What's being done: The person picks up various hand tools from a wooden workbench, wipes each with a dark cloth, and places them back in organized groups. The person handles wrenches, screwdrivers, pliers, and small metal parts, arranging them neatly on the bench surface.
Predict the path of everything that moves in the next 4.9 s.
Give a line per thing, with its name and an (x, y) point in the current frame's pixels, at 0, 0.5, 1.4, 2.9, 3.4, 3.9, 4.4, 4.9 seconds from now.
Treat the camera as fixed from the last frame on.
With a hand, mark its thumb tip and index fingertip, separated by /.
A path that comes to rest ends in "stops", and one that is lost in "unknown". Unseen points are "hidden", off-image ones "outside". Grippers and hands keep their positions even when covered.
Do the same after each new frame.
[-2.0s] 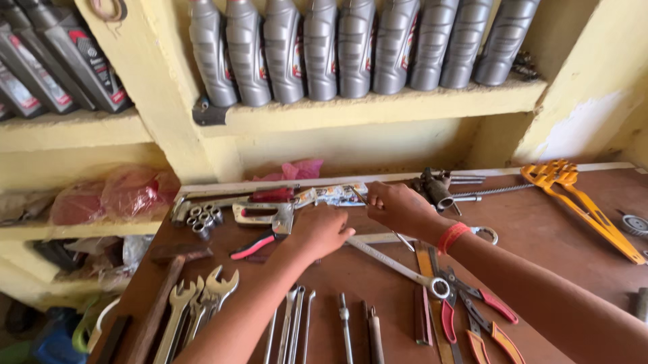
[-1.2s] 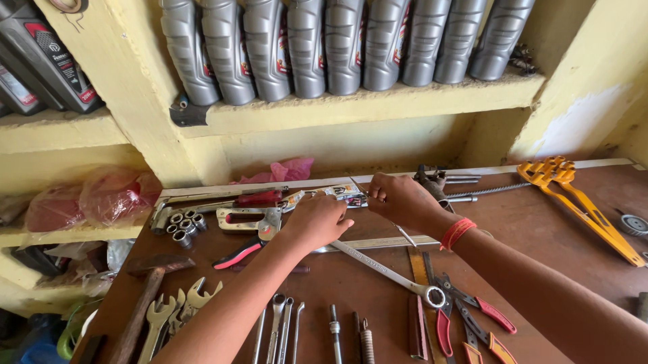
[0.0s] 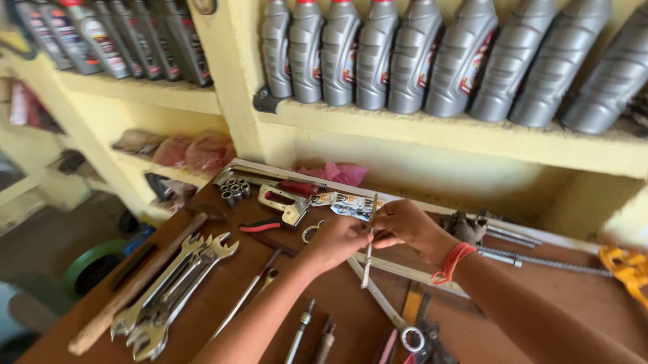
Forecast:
thin metal rod: (370, 241) (371, 249) (330, 279) (254, 283) (276, 334) (281, 324) (286, 320) (263, 290)
medium ring spanner: (367, 283) (367, 283) (369, 278) (261, 283) (286, 333) (286, 327) (284, 332) (278, 337)
long large ring spanner: (405, 272) (405, 272) (405, 272) (405, 272) (405, 272) (405, 272) (405, 272) (425, 264)
left hand: (370, 238)/(365, 243) (375, 245)/(367, 251) (334, 276)/(329, 282) (276, 287)/(261, 299) (295, 343)/(291, 347) (293, 335)/(284, 335) (297, 336)/(282, 331) (277, 287)/(266, 303)
right hand: (374, 222)/(373, 229) (370, 233)/(374, 239) (365, 277)/(379, 278) (285, 263)/(279, 266) (326, 269)/(325, 274) (320, 265)/(324, 269) (336, 257)/(348, 263) (396, 256)/(399, 248)

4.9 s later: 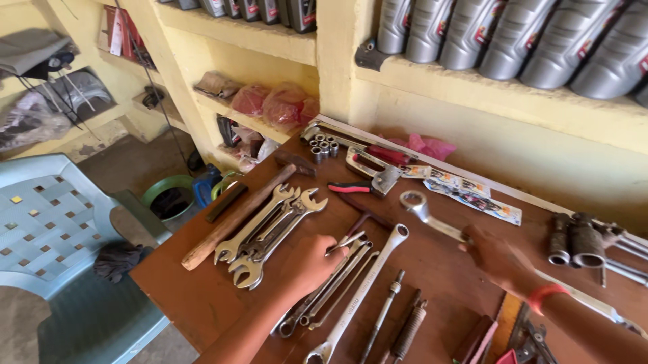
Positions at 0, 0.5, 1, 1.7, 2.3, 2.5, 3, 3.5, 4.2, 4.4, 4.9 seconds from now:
thin metal rod: (332, 249) (296, 279) (260, 310) (267, 328) (267, 347) (265, 328) (326, 271) (433, 246) (440, 239) (417, 248) (367, 217)
long large ring spanner: (511, 261) (409, 233) (334, 266) (335, 279) (337, 291) (342, 290) (346, 278) stops
left hand: (348, 249)/(332, 262) (301, 249)/(298, 271) (280, 319)/(270, 337) (294, 330)/(277, 343) (297, 347)/(273, 360) (288, 324)/(258, 352) (320, 256)/(333, 256) (415, 244)/(412, 205) (410, 271)/(405, 267) (396, 277)/(388, 282) (324, 236)/(314, 256)
right hand: (470, 245)/(472, 238) (375, 256)/(358, 241) (371, 240)/(354, 233) (385, 243)/(359, 237) (384, 245)/(367, 245) (384, 246)/(370, 245) (375, 228)/(367, 221) (445, 248)/(440, 248) (421, 251)/(416, 250) (426, 225)/(418, 232) (381, 190)/(372, 201)

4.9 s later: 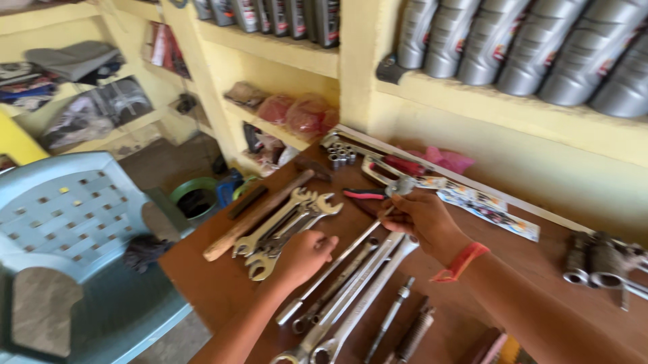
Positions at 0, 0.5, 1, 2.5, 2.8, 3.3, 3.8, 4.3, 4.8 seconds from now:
thin metal rod: (381, 219) (286, 219) (292, 238) (310, 242) stops
left hand: (338, 237)/(327, 257) (271, 235)/(268, 230) (285, 263)/(279, 263) (304, 241)/(294, 240) (275, 213)/(271, 214) (328, 206)/(321, 205) (287, 167)/(276, 172) (345, 184)/(335, 187) (370, 211)/(357, 207)
right hand: (396, 196)/(387, 207) (318, 195)/(314, 194) (316, 211)/(314, 209) (336, 210)/(329, 201) (345, 197)/(341, 189) (401, 176)/(400, 168) (317, 128)/(318, 119) (342, 149)/(350, 147) (407, 172)/(415, 178)

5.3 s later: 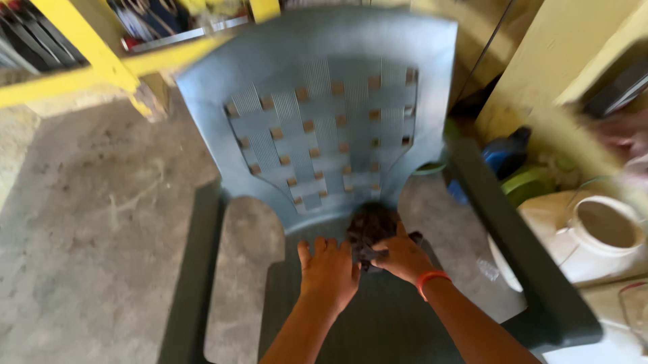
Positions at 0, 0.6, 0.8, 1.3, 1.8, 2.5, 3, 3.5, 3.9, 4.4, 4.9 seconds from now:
dark cloth: (376, 235) (383, 215) (417, 204) (475, 216) (479, 245) (519, 281) outside outside outside outside outside
left hand: (355, 267)/(342, 256) (368, 236)/(347, 202) (398, 212)/(372, 172) (451, 215)/(445, 187) (450, 210)/(443, 203) (489, 260)/(485, 239) (464, 321)/(453, 320) (481, 359)/(462, 347) outside outside outside
right hand: (378, 260)/(377, 247) (389, 213)/(405, 191) (423, 197)/(437, 198) (478, 198)/(496, 218) (490, 198)/(496, 219) (524, 254)/(544, 247) (620, 353)/(623, 328) outside outside outside outside

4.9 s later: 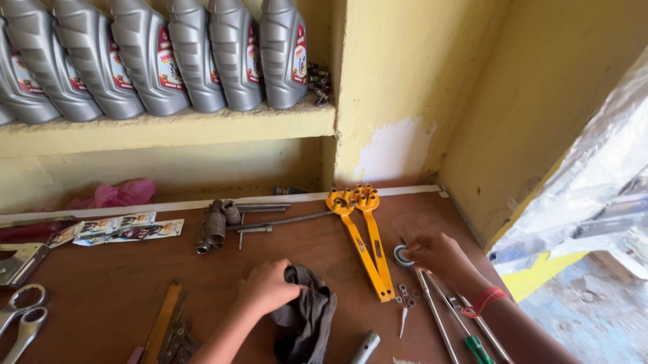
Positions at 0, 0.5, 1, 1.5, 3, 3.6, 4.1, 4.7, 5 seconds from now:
round toothed metal disc: (404, 255) (408, 252) (412, 249) (390, 244) (398, 279) (382, 258) (368, 254) (346, 258) (289, 267)
T-handle socket wrench with red grip: (437, 320) (437, 320) (437, 320) (437, 320) (404, 292) (394, 282) (375, 275) (355, 283) (300, 288)
T-handle socket wrench with red grip: (484, 329) (484, 329) (484, 329) (484, 329) (484, 329) (484, 329) (479, 312) (407, 275) (322, 276)
left hand: (302, 292)/(286, 271) (421, 296)/(425, 276) (399, 245)/(392, 240) (370, 239)/(373, 254) (400, 257)/(398, 266) (390, 238)/(386, 244) (373, 239)/(368, 245) (350, 243)/(348, 248) (298, 246)/(298, 250)
right hand: (403, 254)/(406, 255) (392, 254)/(396, 253) (406, 264)/(405, 240) (377, 265)/(378, 239) (383, 223)/(404, 225) (427, 243)/(426, 234) (445, 264)/(456, 261) (377, 216)/(376, 222) (306, 213)/(310, 221)

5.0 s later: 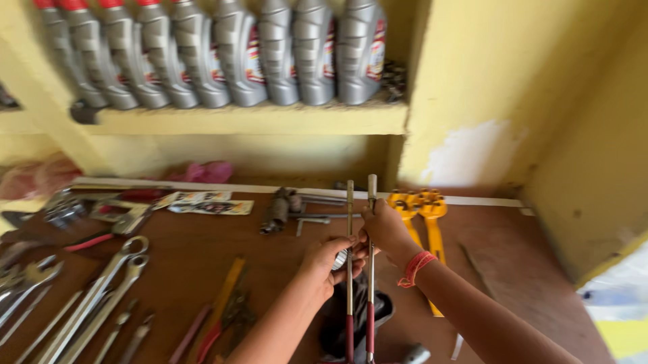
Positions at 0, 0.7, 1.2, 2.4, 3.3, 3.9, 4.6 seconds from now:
dark cloth: (351, 316) (351, 316) (351, 316) (415, 282) (421, 284) (532, 282) (635, 332)
round toothed metal disc: (340, 259) (324, 263) (304, 254) (313, 273) (296, 265) (286, 260) (286, 260)
T-handle socket wrench with red grip: (349, 281) (331, 288) (309, 280) (306, 294) (301, 295) stops
T-handle socket wrench with red grip: (372, 273) (336, 286) (312, 281) (313, 298) stops
long green-handled screwdriver: (484, 286) (484, 286) (484, 286) (484, 286) (484, 286) (484, 286) (583, 358)
left hand: (352, 239)/(351, 243) (339, 250)/(340, 249) (319, 237)/(316, 237) (327, 263)/(322, 265) (314, 252)/(294, 252) (406, 266)/(405, 254) (524, 328)/(526, 327)
right hand: (363, 208)/(367, 216) (325, 222)/(334, 236) (349, 216)/(351, 237) (426, 252)/(428, 231) (434, 256)/(434, 234) (542, 250)/(538, 230) (642, 300)/(628, 281)

